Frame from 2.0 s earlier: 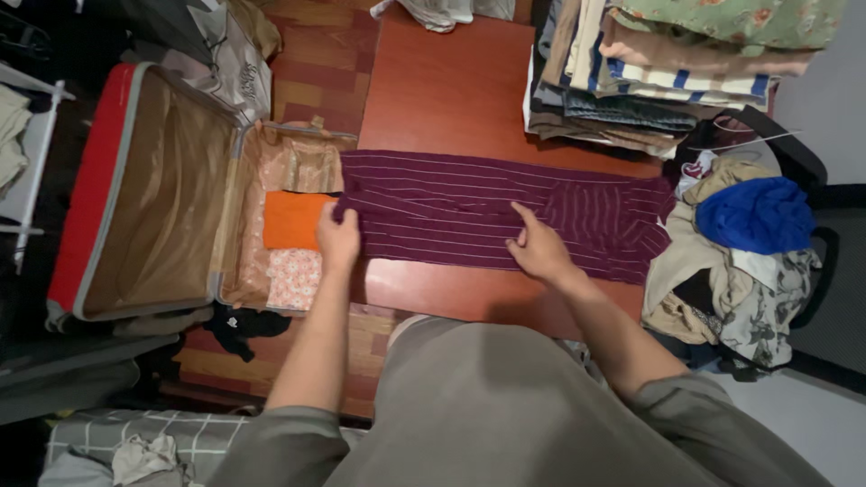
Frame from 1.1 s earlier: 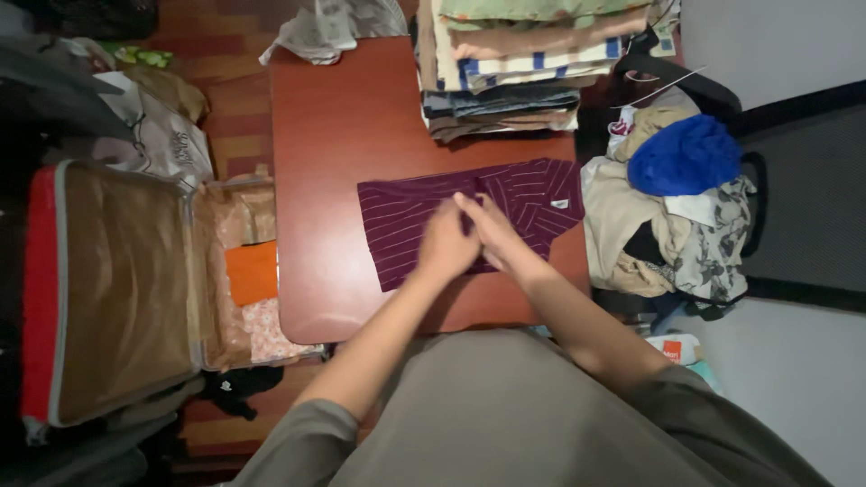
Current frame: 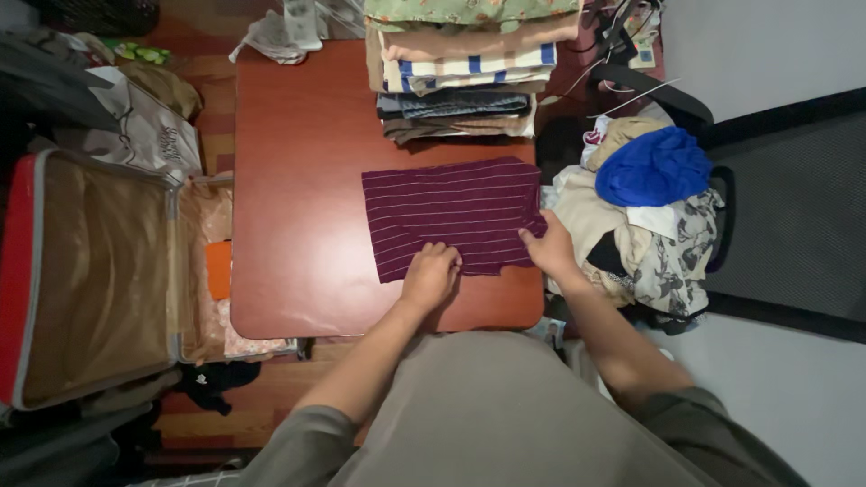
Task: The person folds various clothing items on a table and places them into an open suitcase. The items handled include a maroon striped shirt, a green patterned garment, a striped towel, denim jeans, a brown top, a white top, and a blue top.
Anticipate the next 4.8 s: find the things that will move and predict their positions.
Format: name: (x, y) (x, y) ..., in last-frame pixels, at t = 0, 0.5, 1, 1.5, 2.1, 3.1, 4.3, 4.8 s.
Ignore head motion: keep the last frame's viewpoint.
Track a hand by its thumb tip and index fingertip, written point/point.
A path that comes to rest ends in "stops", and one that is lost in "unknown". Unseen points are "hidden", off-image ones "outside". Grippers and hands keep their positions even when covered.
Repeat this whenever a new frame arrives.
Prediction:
left hand: (456, 267)/(458, 261) (453, 257)/(452, 253) (454, 271)/(455, 265) (445, 280)/(447, 268) (426, 279)/(420, 276) (431, 281)/(424, 279) (410, 265)/(407, 248) (376, 239)/(377, 239)
right hand: (521, 230)/(532, 216) (514, 229)/(532, 213) (526, 241)/(538, 227) (476, 218)/(487, 180) (510, 216)/(527, 195) (546, 242)/(542, 236) (473, 259)/(485, 216) (469, 269)/(482, 219)

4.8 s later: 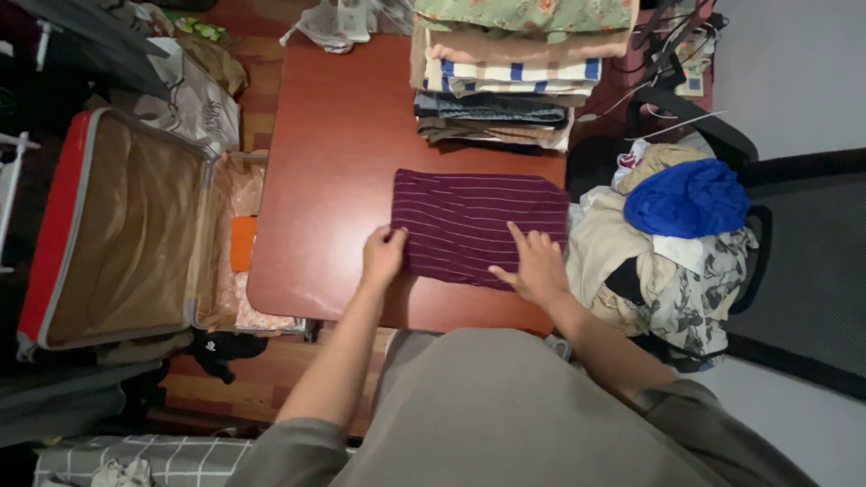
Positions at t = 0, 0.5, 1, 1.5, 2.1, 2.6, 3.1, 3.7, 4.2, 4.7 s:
maroon striped shirt: (479, 229) (485, 228) (509, 229) (498, 230) (445, 235) (446, 235) stops
green floral garment with peach cloth: (522, 18) (522, 18) (522, 18) (522, 18) (522, 18) (522, 18) (522, 18) outside outside (477, 10)
left hand: (404, 228)/(404, 229) (451, 218)/(454, 209) (502, 289)/(509, 263) (473, 283)/(482, 279) (405, 234)/(393, 238) (406, 237)/(405, 212) (394, 179)/(387, 171) outside outside (412, 89)/(399, 8)
right hand: (492, 270)/(512, 221) (499, 233)/(503, 217) (538, 220)/(534, 218) (533, 216)/(561, 188) (485, 244)/(501, 228) (488, 241)/(496, 230) (589, 158)/(579, 164) outside outside (552, 78)/(574, 50)

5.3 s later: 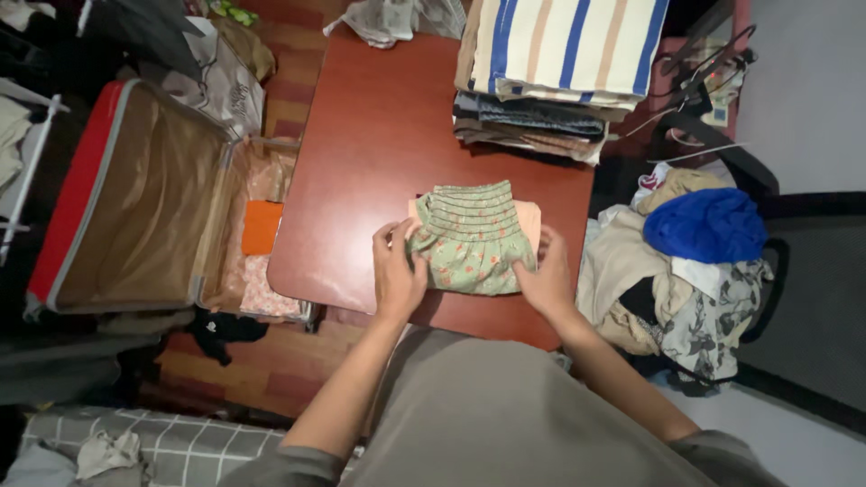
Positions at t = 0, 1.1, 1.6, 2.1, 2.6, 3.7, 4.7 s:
green floral garment with peach cloth: (472, 241) (456, 248) (413, 275) (345, 303) (252, 329) (208, 264) (243, 272)
left hand: (416, 256)/(410, 224) (435, 252)/(423, 232) (392, 289)/(377, 267) (323, 327)/(306, 300) (232, 355)/(210, 339) (207, 290)/(191, 277) (251, 289)/(237, 284)
right hand: (511, 256)/(540, 228) (479, 251)/(496, 221) (440, 268)/(449, 235) (379, 294)/(386, 261) (278, 318)/(272, 280) (216, 254)/(202, 234) (242, 256)/(226, 245)

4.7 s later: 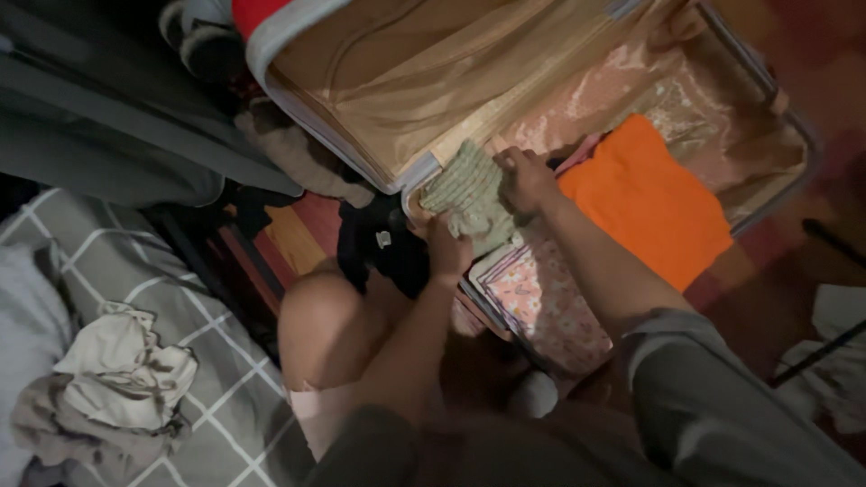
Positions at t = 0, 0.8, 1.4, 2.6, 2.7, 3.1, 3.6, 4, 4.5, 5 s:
green floral garment with peach cloth: (470, 198) (458, 213) stops
left hand: (463, 233)/(455, 210) (499, 245)/(499, 216) outside outside outside unknown
right hand: (505, 191)/(503, 156) (576, 223)/(591, 196) outside outside outside unknown

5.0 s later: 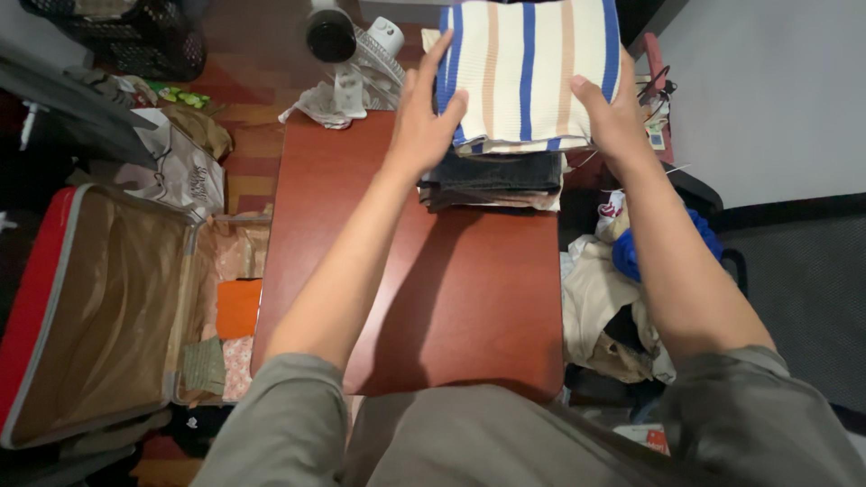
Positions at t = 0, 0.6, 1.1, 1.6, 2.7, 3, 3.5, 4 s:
cream towel with blue and tan stripes: (529, 73) (409, 277) (388, 296) (276, 338) (82, 407) (113, 381) (139, 368) (172, 372)
left hand: (461, 98)/(444, 32) (361, 310)/(340, 269) (339, 347)/(320, 309) (206, 421)/(171, 389) (33, 478)/outside (78, 434)/(40, 427) (129, 404)/(95, 404) (181, 395)/(154, 398)
right hand: (577, 83)/(605, 43) (444, 273)/(465, 226) (408, 303)/(415, 245) (274, 353)/(270, 292) (69, 411)/(35, 374) (109, 380)/(87, 347) (142, 358)/(120, 334) (167, 363)/(144, 344)

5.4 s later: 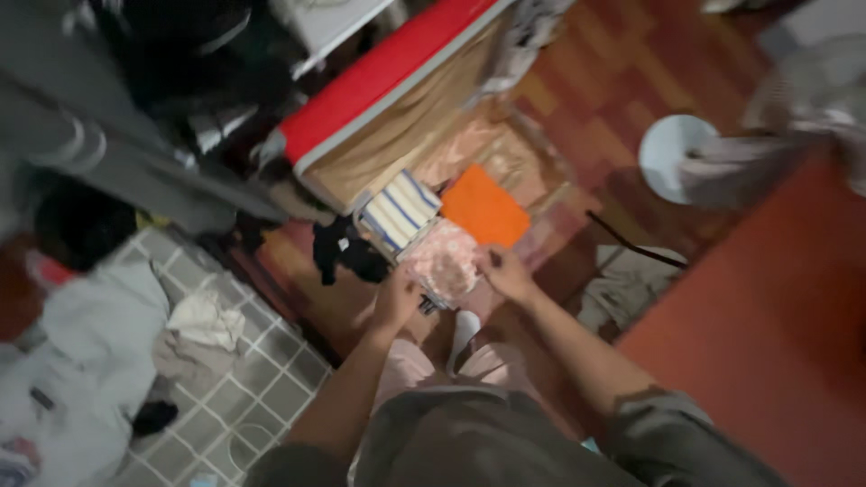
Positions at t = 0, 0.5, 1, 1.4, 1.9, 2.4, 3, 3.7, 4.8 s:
left hand: (418, 279)/(414, 258) (487, 334)/(495, 324) (655, 442)/(661, 442) (698, 449)/(709, 443) (725, 441)/(739, 433) outside outside outside outside
right hand: (478, 257)/(475, 250) (589, 390)/(581, 379) (702, 472)/(696, 463) outside/(695, 486) outside outside outside outside outside

